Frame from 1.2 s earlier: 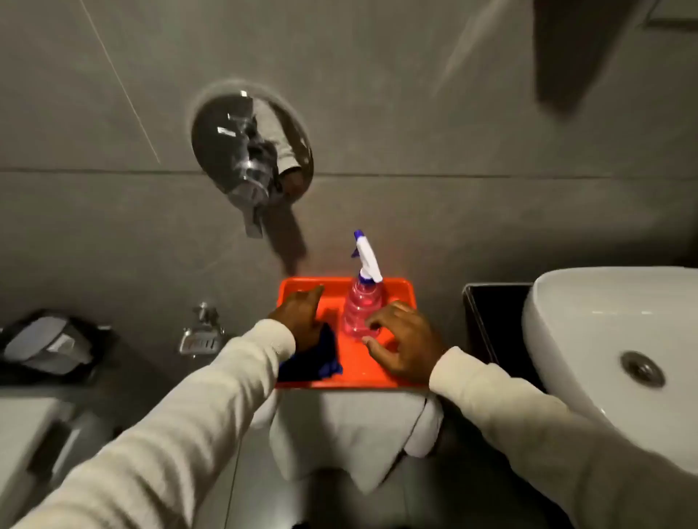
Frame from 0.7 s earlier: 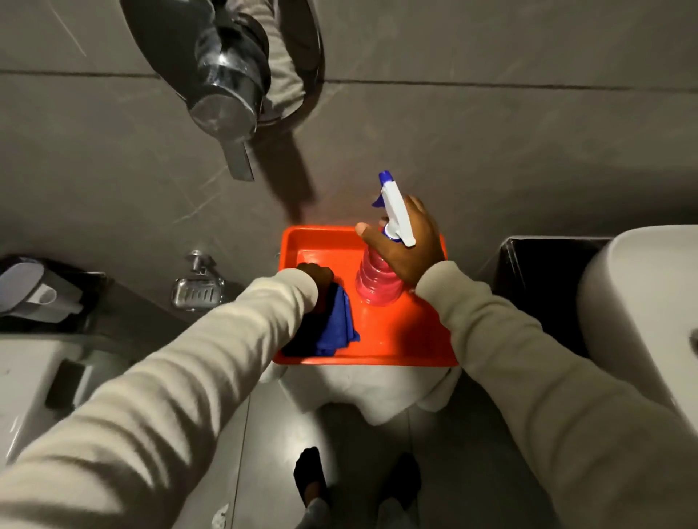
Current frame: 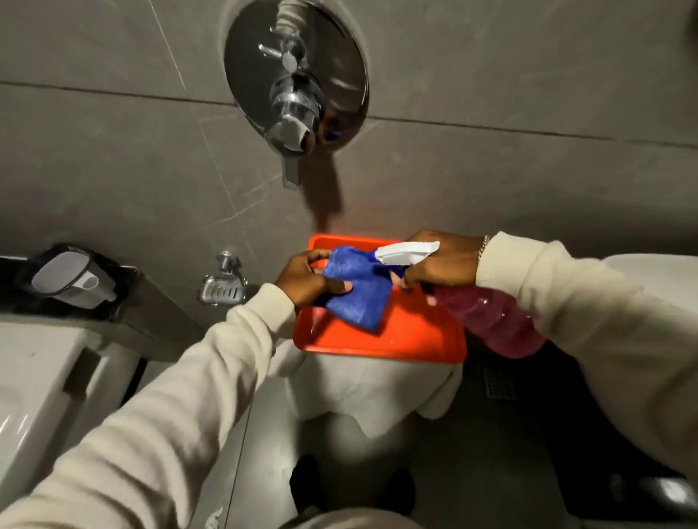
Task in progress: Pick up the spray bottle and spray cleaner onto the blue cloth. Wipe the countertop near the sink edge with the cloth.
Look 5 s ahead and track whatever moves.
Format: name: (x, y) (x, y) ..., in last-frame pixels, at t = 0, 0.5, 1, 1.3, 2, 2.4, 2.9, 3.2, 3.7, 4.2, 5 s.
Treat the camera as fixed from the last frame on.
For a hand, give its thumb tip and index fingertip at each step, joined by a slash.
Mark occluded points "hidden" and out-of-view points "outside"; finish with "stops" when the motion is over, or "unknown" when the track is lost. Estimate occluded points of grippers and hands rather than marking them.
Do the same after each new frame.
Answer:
pink spray bottle: (471, 303) (487, 350) (491, 367) (490, 366) (459, 304) (398, 266) (388, 262) stops
blue cloth: (358, 288) (371, 318) (369, 326) (369, 327) (358, 318) (362, 324) (525, 381) outside (661, 508) (660, 496) outside
left hand: (347, 289)/(341, 261) (357, 304)/(361, 291) (356, 307)/(362, 293) (355, 308)/(361, 293) (340, 304)/(346, 286) (343, 317)/(346, 303) (486, 354)/(504, 339) (687, 457)/(695, 442) outside outside outside
right hand: (404, 278)/(387, 271) (410, 318)/(398, 318) (392, 330)/(423, 335) (399, 338)/(426, 332) (424, 253)/(432, 259) (400, 214)/(403, 221) (556, 344)/(482, 324) outside/(665, 525) (629, 493)/(645, 486) (633, 481)/(664, 479) outside

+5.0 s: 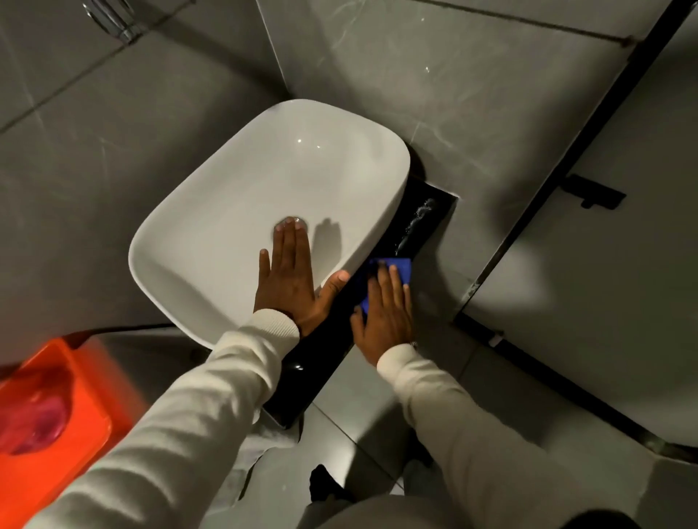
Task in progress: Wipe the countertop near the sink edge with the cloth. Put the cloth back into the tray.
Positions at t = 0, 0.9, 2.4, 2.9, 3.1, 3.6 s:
blue cloth: (388, 281) (426, 215) (271, 414) (84, 525) outside outside
left hand: (341, 271)/(297, 223) (357, 259)/(308, 212) (231, 413)/(251, 403) (71, 525)/(89, 482) outside outside
right hand: (357, 309)/(371, 272) (399, 237)/(413, 205) (242, 449)/(266, 384) (76, 514)/(68, 496) outside outside

